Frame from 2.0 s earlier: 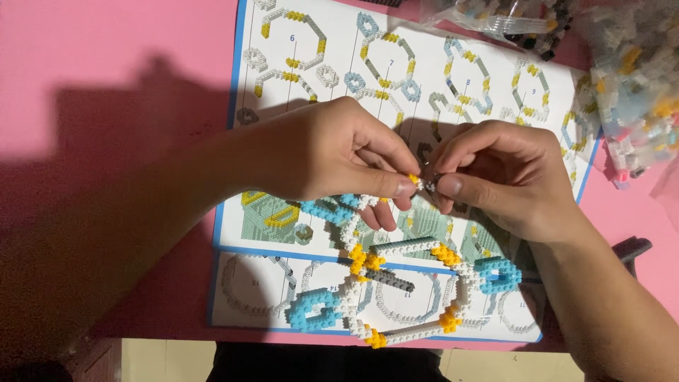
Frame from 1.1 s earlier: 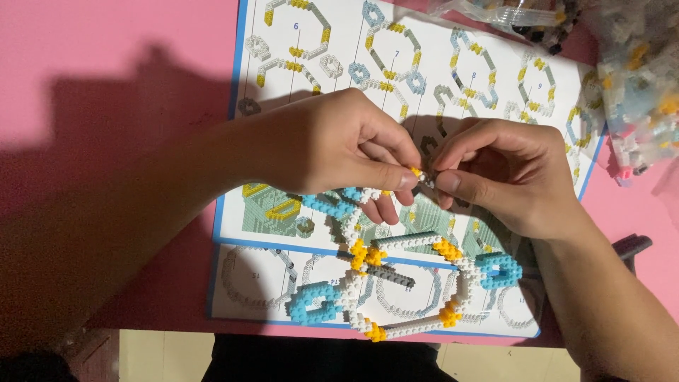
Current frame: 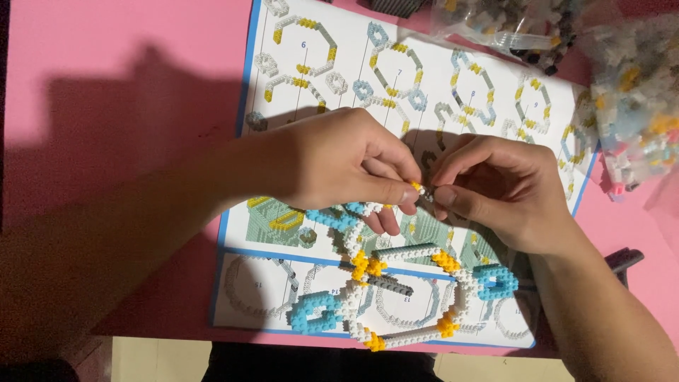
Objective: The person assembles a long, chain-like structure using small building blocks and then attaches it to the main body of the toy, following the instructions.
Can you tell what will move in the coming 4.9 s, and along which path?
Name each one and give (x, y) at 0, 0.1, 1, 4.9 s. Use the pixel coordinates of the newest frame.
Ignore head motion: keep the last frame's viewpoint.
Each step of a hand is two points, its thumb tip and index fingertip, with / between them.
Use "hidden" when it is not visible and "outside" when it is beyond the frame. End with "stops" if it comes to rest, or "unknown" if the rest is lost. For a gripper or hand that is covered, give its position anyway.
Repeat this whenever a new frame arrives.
white, yellow and blue block structure: (378, 270) (379, 269) (382, 273) (440, 263)
small dark grey block: (428, 196) (428, 197) (430, 200) (468, 170)
left hand: (413, 202)/(419, 203) (414, 204)/(419, 207) (416, 218)/(416, 216) (461, 182)/(455, 184)
right hand: (438, 193)/(438, 187) (439, 192)/(439, 188) (438, 210)/(438, 190) (669, 321)/outside

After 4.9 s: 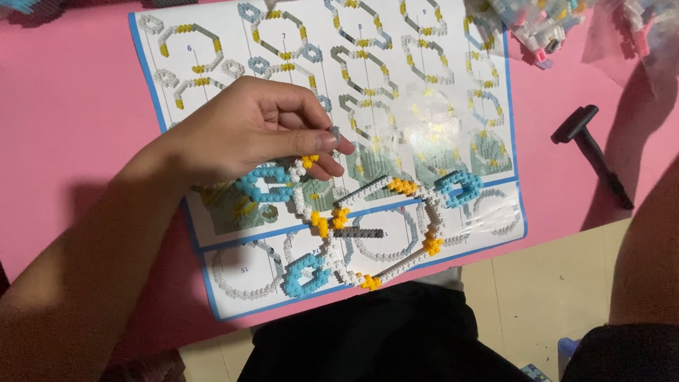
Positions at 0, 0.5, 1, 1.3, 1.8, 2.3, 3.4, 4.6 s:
white, yellow and blue block structure: (346, 225) (335, 229) (320, 240) (314, 241) (314, 231) (317, 230) (315, 235) (319, 239)
small dark grey block: (334, 133) (329, 136) (318, 146) (313, 145) (316, 144) (320, 139) (318, 145) (323, 151)
small grey block: hidden hidden hidden (359, 131) (332, 145) (337, 137) (353, 139) (337, 148)
left hand: (330, 146)/(333, 149) (327, 151)/(330, 154) (316, 163)/(323, 164) (310, 165)/(322, 160) (307, 158)/(321, 155) (315, 154)/(324, 157) (308, 162)/(325, 153) (315, 166)/(329, 164)

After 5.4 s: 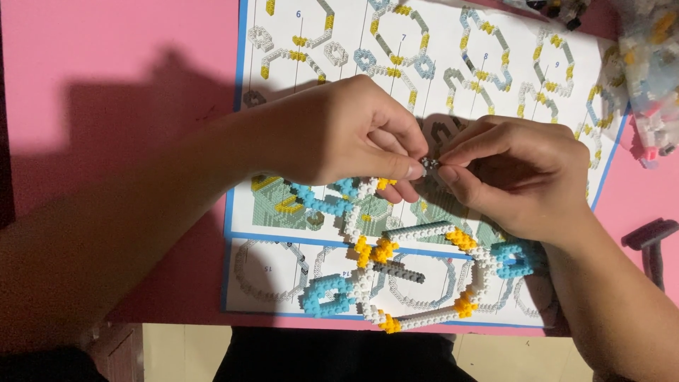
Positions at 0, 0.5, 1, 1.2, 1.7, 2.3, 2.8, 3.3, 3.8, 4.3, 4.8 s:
right hand: (442, 167)/(451, 165) (443, 166)/(451, 166) (442, 163)/(452, 166) (442, 164)/(452, 167) (444, 164)/(457, 165) (442, 164)/(452, 167) (440, 168)/(450, 171) (440, 170)/(447, 168) (441, 173)/(445, 170) (440, 179)/(439, 173) (441, 188)/(440, 178)

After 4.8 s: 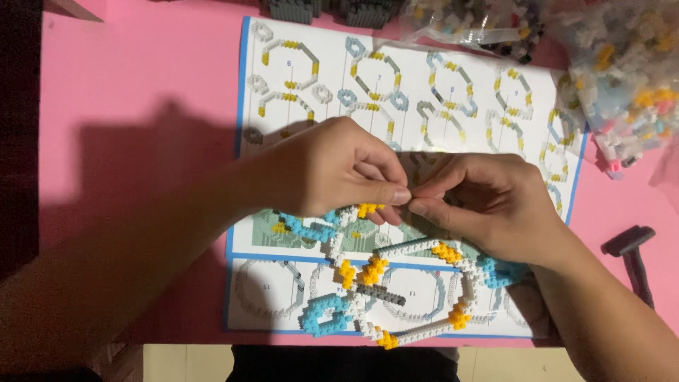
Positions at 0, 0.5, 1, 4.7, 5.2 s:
small grey block: (413, 196) (416, 198) hidden (421, 182) (420, 181)
left hand: (402, 203)/(403, 208) (402, 208)/(401, 208) (404, 206)/(405, 206) (406, 186)/(401, 189) (403, 185)/(401, 186)
right hand: (419, 211)/(416, 201) (419, 221)/(431, 198) (421, 204)/(423, 204) outside unknown

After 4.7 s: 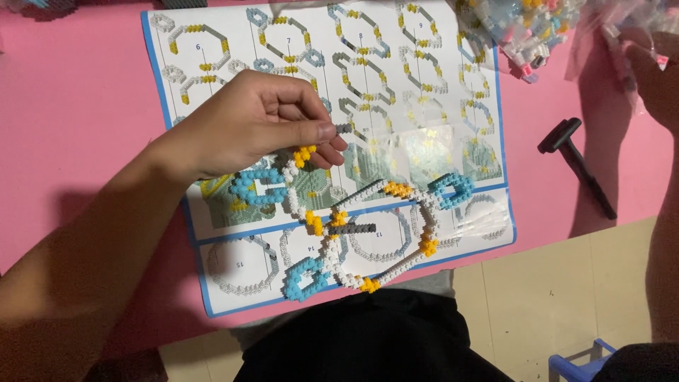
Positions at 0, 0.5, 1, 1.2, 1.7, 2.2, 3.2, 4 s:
white, yellow and blue block structure: (339, 223) (335, 222) (324, 225) (320, 225) (318, 205) (321, 199) (318, 202) (323, 191)
small grey block: (344, 128) (342, 127) (335, 126) (329, 126) (325, 110) (330, 113) hidden hidden
small grey block: hidden hidden hidden (430, 88) (346, 97) (342, 112) (335, 118) (362, 91)
left hand: (330, 135)/(329, 140) (327, 134)/(329, 138) (322, 132)/(325, 134) (314, 133)/(332, 129) (312, 118)/(334, 114) (317, 117)/(339, 113) (312, 119)/(333, 115) (327, 105)/(324, 93)

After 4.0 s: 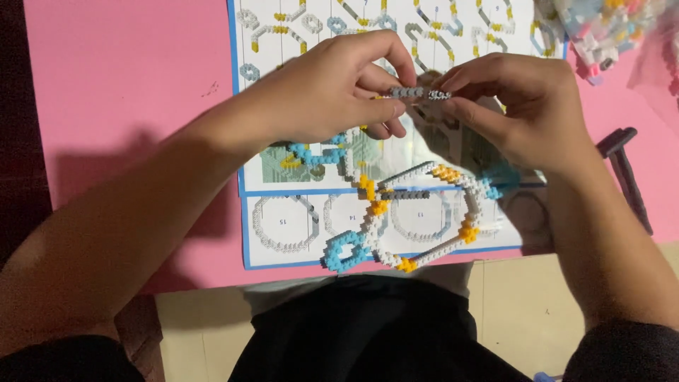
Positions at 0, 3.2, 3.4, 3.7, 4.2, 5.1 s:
white, yellow and blue block structure: (385, 193) (354, 185) (348, 195) (345, 198) (341, 196) (371, 181)
small grey block: hidden hidden hidden (400, 106) (373, 109) hidden
left hand: (408, 106)/(405, 92) (348, 111)/(359, 98) (351, 122)/(363, 112) (349, 125)/(371, 111) (348, 125)/(366, 105) (364, 98)/(382, 81)

